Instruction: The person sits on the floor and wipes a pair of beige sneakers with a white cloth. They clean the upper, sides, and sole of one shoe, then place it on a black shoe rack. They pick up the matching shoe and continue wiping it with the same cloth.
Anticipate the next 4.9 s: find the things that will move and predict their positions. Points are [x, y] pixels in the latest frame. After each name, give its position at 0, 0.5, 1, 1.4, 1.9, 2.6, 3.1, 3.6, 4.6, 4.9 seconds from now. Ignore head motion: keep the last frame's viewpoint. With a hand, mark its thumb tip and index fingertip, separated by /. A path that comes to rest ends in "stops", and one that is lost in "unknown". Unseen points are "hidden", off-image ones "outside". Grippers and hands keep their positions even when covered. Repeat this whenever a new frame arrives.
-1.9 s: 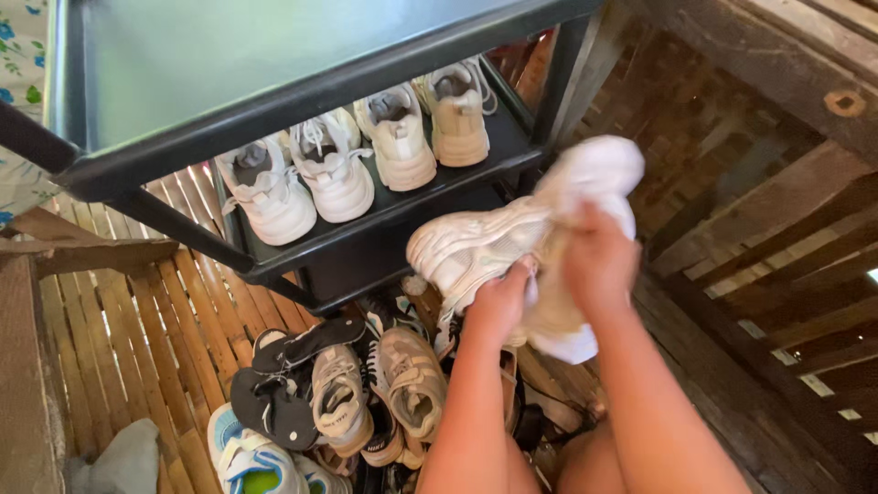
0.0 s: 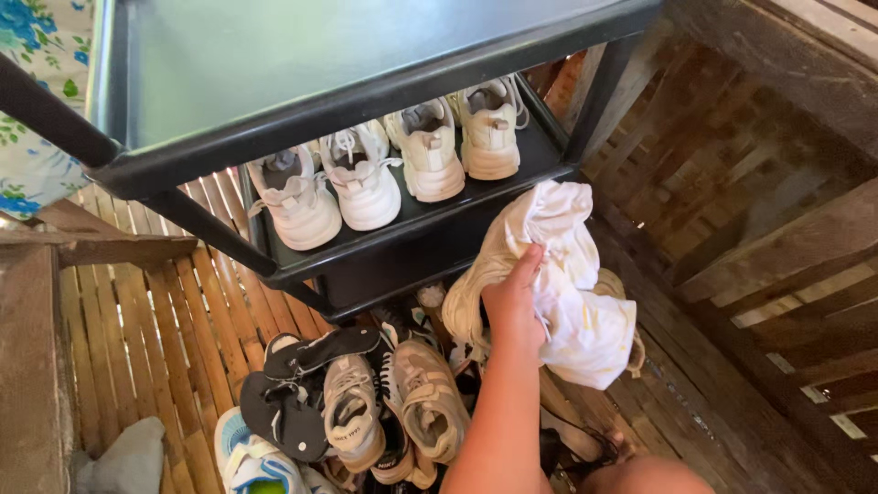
beige sneaker: [483, 281] [485, 272] [532, 245] [527, 249] [522, 256] [534, 262] [519, 239] [498, 257] [526, 247] [529, 247]
white cloth: [572, 285] [577, 281] [618, 265] [601, 278] [595, 305] [620, 307] [571, 277] [593, 259] [606, 283] [655, 260]
left hand: [535, 246]/[537, 247] [543, 252]/[540, 247] [543, 259]/[547, 260] [519, 242]/[542, 255] [562, 271]/[554, 300] [539, 265]/[533, 277] [495, 246]/[519, 246] [512, 246]/[535, 254] [509, 248]/[533, 258] [500, 247]/[524, 244]
right hand: [514, 261]/[523, 255] [531, 271]/[558, 248] [633, 242]/[647, 210] [596, 260]/[600, 225] [605, 258]/[612, 243] [633, 262]/[642, 237] [565, 281]/[558, 266] [569, 276]/[559, 233] [603, 265]/[597, 233] [634, 262]/[629, 228]

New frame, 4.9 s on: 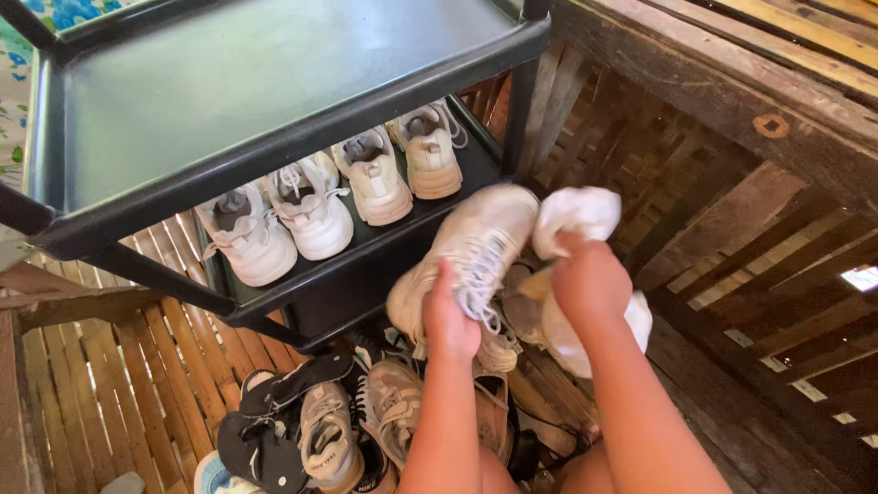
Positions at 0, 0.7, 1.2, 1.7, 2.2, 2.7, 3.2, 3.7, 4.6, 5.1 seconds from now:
beige sneaker: [468, 257] [467, 239] [465, 251] [480, 248] [473, 237] [457, 250] [460, 253] [458, 247] [475, 242] [467, 238]
white cloth: [579, 254] [522, 322] [528, 283] [573, 252] [519, 338] [532, 284] [543, 286] [511, 285] [542, 255] [518, 316]
left hand: [439, 260]/[465, 254] [429, 259]/[456, 239] [434, 255]/[469, 239] [418, 256]/[459, 235] [406, 260]/[448, 248] [403, 260]/[449, 237] [404, 262]/[445, 240] [418, 258]/[461, 243] [427, 257]/[469, 238] [413, 259]/[456, 233]
right hand: [561, 259]/[553, 228] [510, 300]/[491, 285] [519, 275]/[510, 252] [538, 259]/[537, 228] [515, 301]/[507, 284] [531, 259]/[538, 230] [543, 258]/[559, 229] [497, 283]/[489, 258] [527, 278]/[518, 248] [524, 306]/[508, 288]

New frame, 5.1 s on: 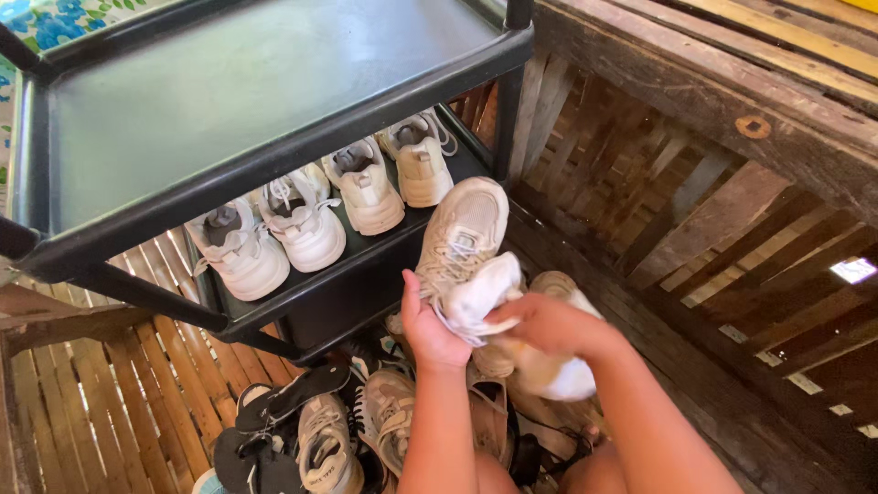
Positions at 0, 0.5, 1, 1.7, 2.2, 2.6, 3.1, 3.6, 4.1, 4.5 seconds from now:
beige sneaker: [460, 247] [475, 232] [533, 270] [542, 256] [488, 263] [483, 265] [439, 232] [438, 251] [446, 250] [461, 275]
white cloth: [514, 322] [526, 392] [525, 370] [578, 356] [562, 257] [540, 259] [506, 283] [497, 297] [511, 279] [533, 272]
left hand: [406, 270]/[448, 242] [416, 272]/[463, 232] [513, 302]/[516, 266] [513, 302]/[515, 281] [486, 291]/[481, 276] [481, 285]/[476, 262] [433, 264]/[440, 256] [416, 277]/[426, 272] [414, 263]/[427, 272] [439, 274]/[443, 291]
right hand: [519, 313]/[503, 295] [503, 325]/[489, 319] [516, 314]/[501, 296] [563, 287]/[526, 264] [575, 250]/[580, 225] [529, 265]/[524, 228] [486, 277]/[488, 262] [484, 253]/[490, 250] [489, 259]/[494, 257] [521, 237]/[522, 236]

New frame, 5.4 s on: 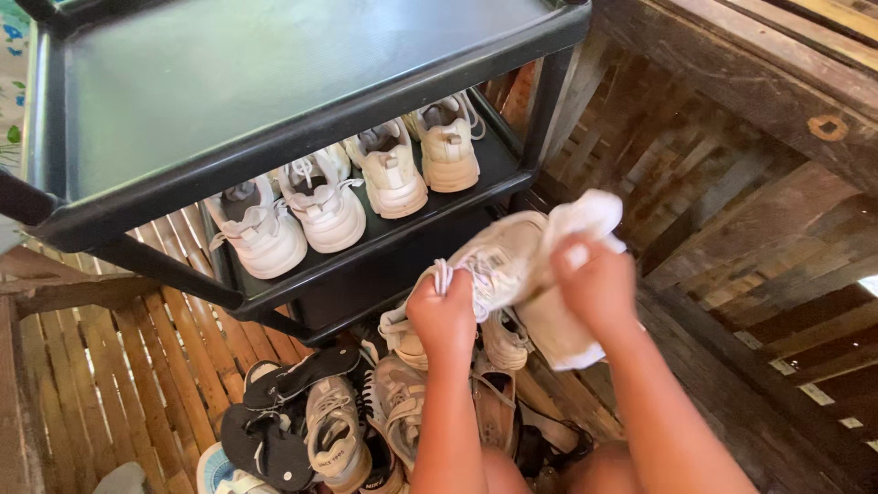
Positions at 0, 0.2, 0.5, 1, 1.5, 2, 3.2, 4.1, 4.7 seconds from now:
beige sneaker: [490, 272] [481, 257] [504, 270] [493, 278] [499, 264] [501, 258] [486, 222] [446, 224] [453, 218]
white cloth: [569, 274] [528, 360] [581, 258] [573, 289] [558, 323] [561, 307] [526, 302] [523, 353] [513, 292]
left hand: [458, 269]/[461, 290] [453, 267]/[458, 284] [467, 270]/[470, 288] [481, 273]/[477, 293] [477, 267]/[477, 282] [471, 268]/[474, 278] [479, 274]/[468, 250] [455, 273]/[444, 249] [448, 272]/[445, 254]
right hand: [542, 267]/[543, 259] [497, 307]/[503, 302] [564, 242]/[570, 237] [537, 268]/[546, 265] [520, 291]/[525, 285] [521, 293]/[526, 285] [519, 257]/[550, 230] [496, 290]/[502, 272] [480, 293]/[494, 277]

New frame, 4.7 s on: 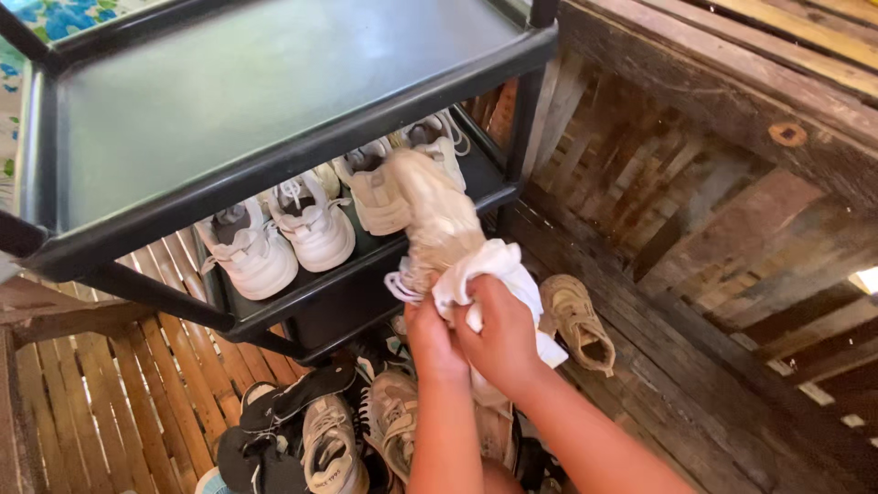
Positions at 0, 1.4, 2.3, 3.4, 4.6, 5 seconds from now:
beige sneaker: [436, 226] [427, 278] [420, 291] [429, 302] [434, 293] [465, 278]
white cloth: [497, 295] [546, 286] [541, 286] [538, 283] [551, 300] [515, 324]
left hand: [434, 279]/[432, 262] [520, 299]/[509, 313] [489, 287]/[493, 303] [470, 266]/[475, 301] [493, 274]/[490, 314] [421, 270]/[443, 257]
right hand: [464, 298]/[477, 281] [528, 242]/[538, 229] [520, 268]/[522, 249] [505, 287]/[509, 262] [517, 284]/[526, 267] [504, 271]/[514, 277]

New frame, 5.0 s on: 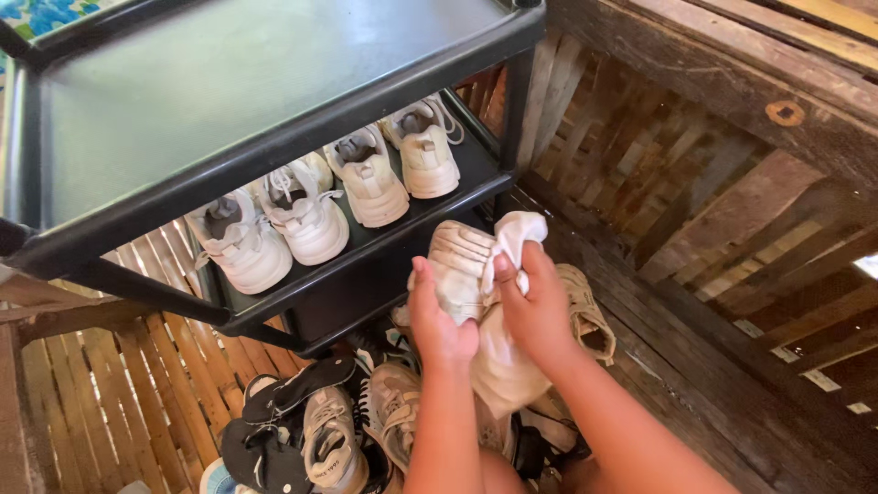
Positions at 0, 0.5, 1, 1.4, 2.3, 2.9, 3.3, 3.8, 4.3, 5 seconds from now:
beige sneaker: [460, 270] [436, 281] [441, 271] [470, 258] [443, 259] [452, 258] [446, 262] [462, 249] [483, 252] [511, 252]
white cloth: [510, 316] [518, 347] [501, 311] [519, 308] [539, 276] [536, 287] [556, 294] [516, 339] [521, 333] [531, 331]
left hand: [415, 263]/[437, 249] [355, 280]/[388, 238] [345, 280]/[369, 239] [478, 276]/[469, 251] [488, 284]/[482, 267] [488, 282]/[485, 264] [443, 272]/[447, 261] [426, 275]/[444, 258] [468, 291]/[479, 269] [461, 279]/[473, 277]
right hand: [498, 263]/[509, 269] [515, 275]/[512, 266] [559, 231]/[500, 232] [589, 226]/[541, 224] [493, 284]/[493, 247] [517, 265]/[522, 243] [547, 258]/[558, 236] [523, 260]/[518, 273] [542, 243]/[525, 251] [558, 240]/[549, 244]

